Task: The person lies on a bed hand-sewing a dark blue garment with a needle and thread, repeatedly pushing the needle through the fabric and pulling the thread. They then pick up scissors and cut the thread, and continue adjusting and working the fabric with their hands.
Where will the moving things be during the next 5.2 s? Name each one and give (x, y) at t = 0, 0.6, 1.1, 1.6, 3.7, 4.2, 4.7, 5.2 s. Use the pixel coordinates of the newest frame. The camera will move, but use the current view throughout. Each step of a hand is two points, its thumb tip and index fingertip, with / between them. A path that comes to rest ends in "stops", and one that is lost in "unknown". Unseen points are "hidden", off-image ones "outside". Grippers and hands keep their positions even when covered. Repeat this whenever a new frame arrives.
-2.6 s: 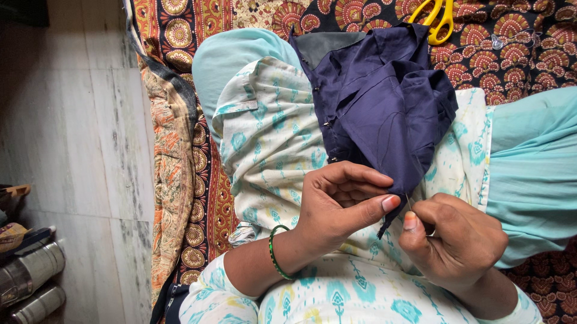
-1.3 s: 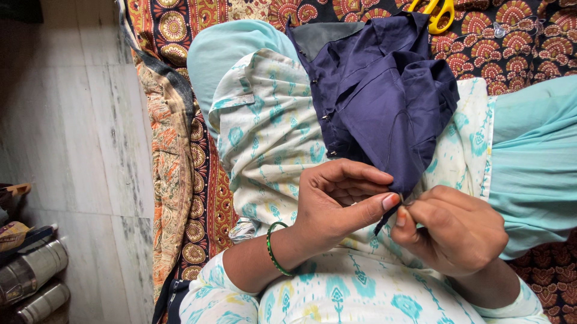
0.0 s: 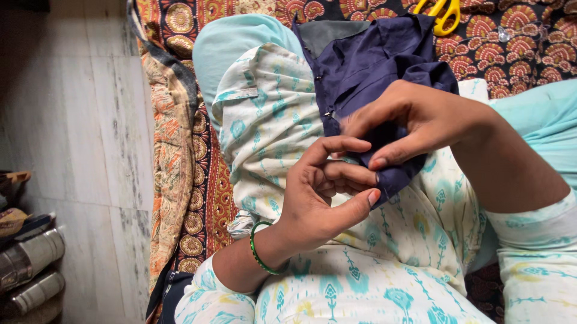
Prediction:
dark blue garment: (379, 81) (367, 76) (345, 89) (329, 93) (364, 111) (362, 100) (341, 92) (343, 93)
sewing needle with thread: hidden (343, 134) (356, 118) (350, 106) hidden hidden hidden hidden
left hand: (373, 197)/(362, 149) (358, 186)/(363, 168) (340, 169)/(331, 159) (338, 173)/(321, 165) (302, 141)/(280, 118) (309, 143)/(308, 134) (307, 172)/(297, 147) (314, 177)/(307, 137)
right hand: (379, 160)/(352, 148) (387, 168)/(368, 161) (372, 144)/(365, 136) (366, 135)/(358, 123) outside (488, 32)/(493, 5) (352, 169)/(328, 152) (368, 179)/(341, 158)

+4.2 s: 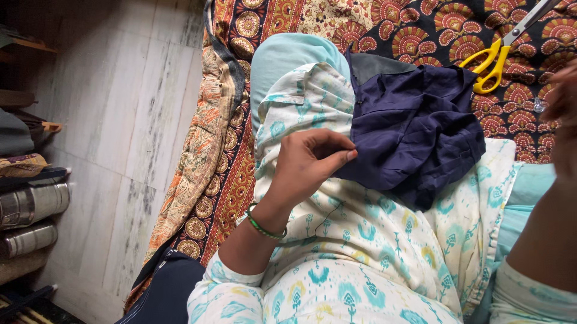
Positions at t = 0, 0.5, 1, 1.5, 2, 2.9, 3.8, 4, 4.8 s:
dark blue garment: (415, 128) (405, 114) (409, 115) (411, 114) (411, 114) (408, 112) (402, 113) stops
left hand: (353, 154)/(354, 146) (351, 179)/(346, 154) (360, 184)/(359, 147) (369, 189)/(365, 146) (371, 187)/(377, 160) (371, 183)/(375, 149) (374, 188)/(372, 149) (374, 189)/(373, 149) (378, 192)/(384, 153)
right hand: (541, 98)/(551, 77) (396, 186)/(381, 164) (409, 199)/(391, 172) (413, 203)/(396, 176) (409, 201)/(395, 178) (403, 190)/(398, 175) (401, 196)/(396, 174) (397, 195)/(396, 175) (403, 188)/(406, 180)

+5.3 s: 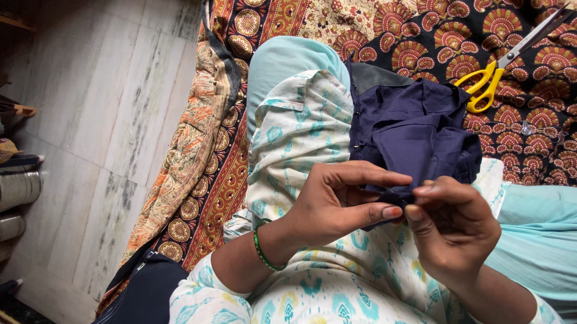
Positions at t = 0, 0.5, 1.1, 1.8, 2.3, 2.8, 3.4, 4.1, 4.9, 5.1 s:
left hand: (390, 212)/(401, 187) (388, 202)/(389, 161) (373, 221)/(377, 223) (371, 184)/(380, 181) (371, 173)/(377, 169) (361, 164)/(370, 161) (358, 162)/(370, 160) (363, 164)/(373, 164) (370, 174)/(380, 173) (373, 177)/(384, 174)
right hand: (409, 209)/(427, 190) (416, 215)/(395, 177) (413, 187)/(435, 203) (392, 196)/(411, 182) (402, 195)/(401, 175) (399, 197)/(398, 175) (399, 199)/(395, 173) (399, 200)/(395, 176) (401, 206)/(397, 183) (403, 205)/(400, 184)

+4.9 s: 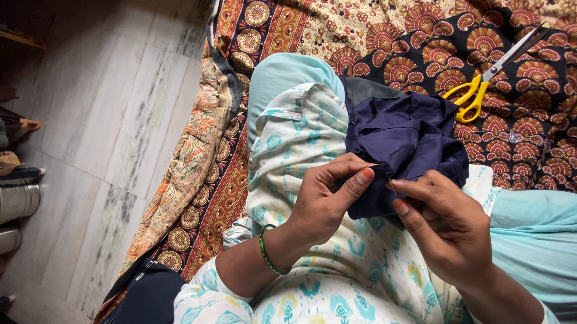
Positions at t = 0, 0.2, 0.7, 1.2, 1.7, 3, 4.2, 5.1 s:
dark blue garment: (404, 140) (404, 140) (405, 141) (403, 142) (401, 147) (398, 154) (412, 155) (403, 150)
sewing needle with thread: (393, 188) (395, 191) (396, 193) (396, 193) (390, 193) (444, 146) hidden (399, 178)
left hand: (368, 177)/(378, 176) (371, 180)/(381, 178) (371, 181)/(382, 176) (369, 183)/(382, 181) (371, 183)/(380, 189) (382, 205)/(378, 201) (383, 203)/(380, 192) (384, 187)/(392, 184)
right hand: (398, 207)/(394, 186) (400, 207)/(397, 187) (401, 210)/(396, 189) (402, 211)/(397, 191) (398, 210)/(396, 196) (470, 136)/(459, 136) (559, 80)/(543, 79) (416, 175)/(415, 166)

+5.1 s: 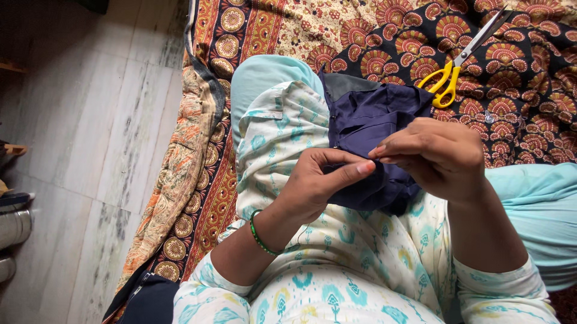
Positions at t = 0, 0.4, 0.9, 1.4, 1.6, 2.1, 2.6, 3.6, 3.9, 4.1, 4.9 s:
dark blue garment: (377, 133) (372, 135) (372, 134) (372, 138) (372, 138) (376, 139) (392, 142) (400, 145) (407, 135) (401, 139) (407, 134)
left hand: (363, 170)/(371, 167) (364, 163)/(370, 161) (375, 174)/(381, 172) (386, 171)/(381, 164) (386, 171)/(379, 166) (391, 175)/(383, 169) (393, 197)/(389, 182) (405, 203)/(404, 194) (405, 201)/(403, 195) (390, 184)/(397, 181) (357, 182)/(358, 182)
right hand: (388, 154)/(386, 146) (383, 159)/(394, 150) (390, 157)/(406, 149) (391, 147)/(397, 139) (385, 142)/(395, 136) (387, 116)/(396, 118) (394, 100)/(411, 112) (426, 85)/(441, 117) (433, 94)/(439, 122) (433, 114)/(437, 118) (377, 200)/(381, 184)

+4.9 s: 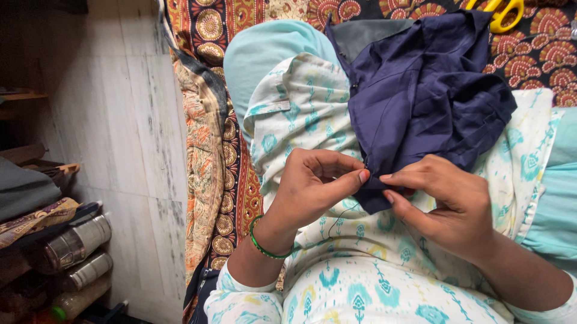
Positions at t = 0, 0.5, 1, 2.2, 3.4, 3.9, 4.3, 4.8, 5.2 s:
dark blue garment: (419, 103) (424, 101) (416, 101) (414, 128) (411, 60) (406, 77) (398, 78) (400, 77) (403, 80)
yellow-handled scissors: hidden hidden hidden outside outside (458, 153) (450, 153) (447, 163) (444, 166)
left hand: (362, 177)/(364, 173) (369, 182)/(374, 177) (374, 181)/(377, 173) (425, 35)/(426, 24) outside (415, 4)/outside (414, 3)/outside (417, 5)/outside (423, 9)/outside
right hand: (389, 195)/(389, 179) (413, 196)/(416, 185) (398, 185)/(395, 177) (467, 27)/(476, 25) (524, 45)/(504, 23) (453, 194)/(424, 175) (447, 194)/(419, 179) (444, 201)/(420, 186) (433, 201)/(417, 182)

